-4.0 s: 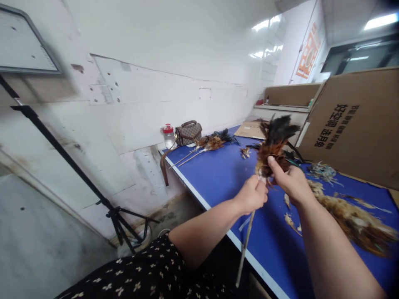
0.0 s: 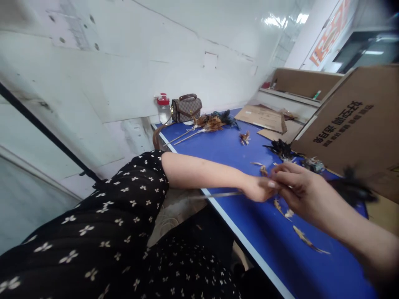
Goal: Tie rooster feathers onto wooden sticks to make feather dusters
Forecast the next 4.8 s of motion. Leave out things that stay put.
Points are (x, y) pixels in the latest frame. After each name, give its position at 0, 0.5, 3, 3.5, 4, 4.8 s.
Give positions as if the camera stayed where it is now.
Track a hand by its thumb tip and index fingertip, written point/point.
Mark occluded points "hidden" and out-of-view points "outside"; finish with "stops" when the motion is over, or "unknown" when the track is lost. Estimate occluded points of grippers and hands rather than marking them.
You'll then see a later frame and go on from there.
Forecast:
feather duster on wooden stick: (293, 188) (283, 187) (341, 204) (320, 205) (306, 202) (302, 194)
left hand: (269, 196)/(274, 199) (292, 200)/(276, 204) (341, 235)/(343, 236) (339, 231)/(309, 227) (325, 220)/(294, 227) (314, 209)/(294, 220)
right hand: (270, 182)/(274, 192) (324, 192)/(320, 212) (333, 219)/(329, 230) (351, 224)/(344, 239) (327, 222)/(332, 246) (332, 219)/(324, 231)

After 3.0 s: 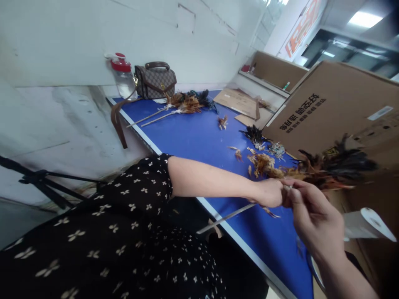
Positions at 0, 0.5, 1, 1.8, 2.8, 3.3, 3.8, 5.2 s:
feather duster on wooden stick: (296, 179) (282, 182) (272, 180) (270, 174) (249, 164) (250, 167) (245, 164) (256, 176)
left hand: (292, 203)/(294, 204) (293, 201)/(272, 199) (285, 193)/(261, 201) (277, 185)/(261, 196) (256, 169)/(256, 176) (259, 172)/(250, 178) (253, 166)/(248, 174) (262, 196)/(256, 188)
right hand: (291, 193)/(287, 201) (302, 195)/(295, 206) (286, 194)/(285, 211) (289, 192)/(282, 201) (265, 188)/(260, 190) (264, 188)/(259, 191) unknown

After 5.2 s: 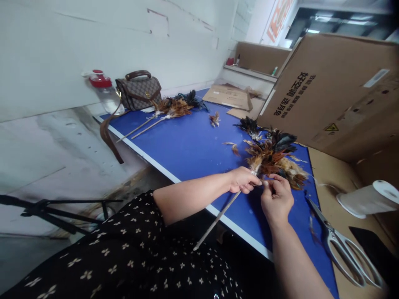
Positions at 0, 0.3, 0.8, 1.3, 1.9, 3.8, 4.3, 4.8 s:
feather duster on wooden stick: (256, 167) (254, 165) (245, 155) (247, 157) (245, 154) (250, 159) (247, 159) (266, 161)
white string from spool: (327, 185) (327, 185) (325, 181) (323, 177) (258, 175) (270, 173) (285, 182) (315, 191)
left hand: (265, 187)/(257, 179) (263, 183)/(251, 176) (259, 168)/(247, 166) (261, 169)/(249, 167) (259, 167)/(249, 165) (271, 169)/(259, 170) (261, 170)/(258, 171) (291, 176)/(280, 179)
right hand: (267, 181)/(264, 184) (265, 178)/(263, 180) (310, 176)/(313, 177) (314, 179)/(316, 180) (259, 171)/(254, 166) (267, 163)/(267, 167) (260, 172)/(259, 182) (265, 172)/(263, 187)

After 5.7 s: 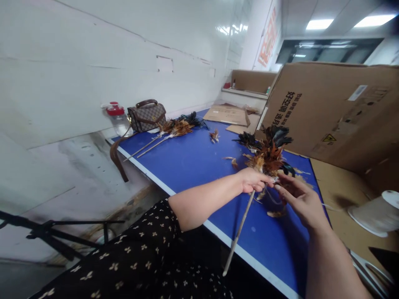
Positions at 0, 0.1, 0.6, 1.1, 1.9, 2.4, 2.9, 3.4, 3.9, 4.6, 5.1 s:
feather duster on wooden stick: (261, 167) (261, 169) (261, 171) (261, 171) (258, 168) (256, 164) (270, 181) (264, 172) (259, 169) (258, 168) (261, 173)
white string from spool: (276, 183) (277, 184) (276, 186) (276, 185) (277, 183) (278, 179) (289, 184) (287, 182) (275, 181) (277, 182) (272, 184)
left hand: (279, 183)/(273, 182) (279, 186)/(274, 185) (284, 190)/(277, 187) (275, 185)/(275, 187) (269, 174)/(267, 176) (271, 167)/(263, 171) (289, 188)/(284, 192) (279, 179)/(276, 184) (276, 175)/(272, 176) (271, 171)/(272, 175) (276, 182)/(267, 181)
right hand: (275, 187)/(277, 175) (276, 187)/(278, 174) (276, 187)/(276, 180) (276, 185)/(277, 183) (282, 182)/(282, 185) unknown

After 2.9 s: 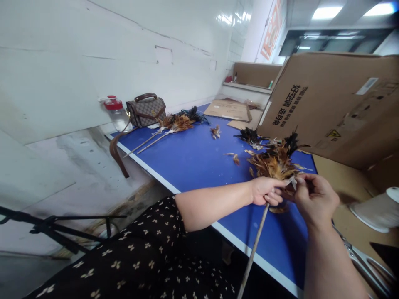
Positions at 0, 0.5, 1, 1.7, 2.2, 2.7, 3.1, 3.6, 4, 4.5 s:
feather duster on wooden stick: (273, 178) (267, 168) (263, 165) (262, 165) (264, 169) stops
white string from spool: (293, 180) (291, 179) (279, 178) (281, 178) (276, 180) (275, 177) (273, 179) (278, 180) stops
left hand: (293, 185)/(288, 189) (282, 175)/(279, 180) (280, 171)/(276, 173) (275, 168)/(276, 171) (279, 178)/(270, 177) (276, 180)/(274, 178) (279, 179)/(274, 179) (283, 179)/(276, 181) (287, 183)/(278, 181) (284, 178)/(276, 181)
right hand: (299, 179)/(297, 178) (302, 180)/(300, 179) (282, 183)/(281, 183) (285, 183)/(284, 183) (279, 183)/(276, 183) (275, 182)/(273, 183) (274, 181)/(273, 183) (275, 178)/(277, 180) (279, 177)/(279, 179) (278, 180)/(279, 177)

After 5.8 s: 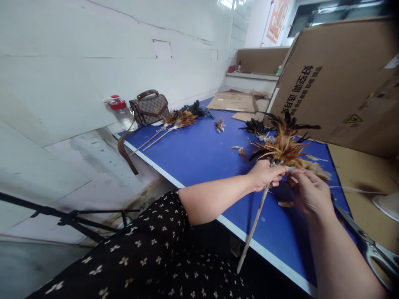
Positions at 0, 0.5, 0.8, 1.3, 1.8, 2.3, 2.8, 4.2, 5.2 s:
feather duster on wooden stick: (275, 162) (272, 159) (270, 158) (269, 156) (268, 157) (256, 147) (264, 157) (256, 156) (267, 159)
white string from spool: (289, 169) (288, 170) (287, 169) (287, 168) (288, 169) (297, 169) (285, 166) (281, 174) (285, 172)
left hand: (299, 168)/(284, 172) (293, 161)/(282, 167) (287, 161)/(278, 165) (283, 158)/(275, 163) (286, 164)/(283, 170) (270, 151)/(269, 154) (282, 165)/(280, 167) (272, 159)/(269, 160) (284, 170)/(280, 170)
right hand: (288, 171)/(292, 172) (288, 169)/(297, 175) (288, 169)/(293, 173) (287, 171)/(294, 175) (289, 170)/(292, 172) (301, 170)/(304, 173) (288, 170)/(290, 170) (285, 173)/(284, 171) (285, 173)/(286, 178)

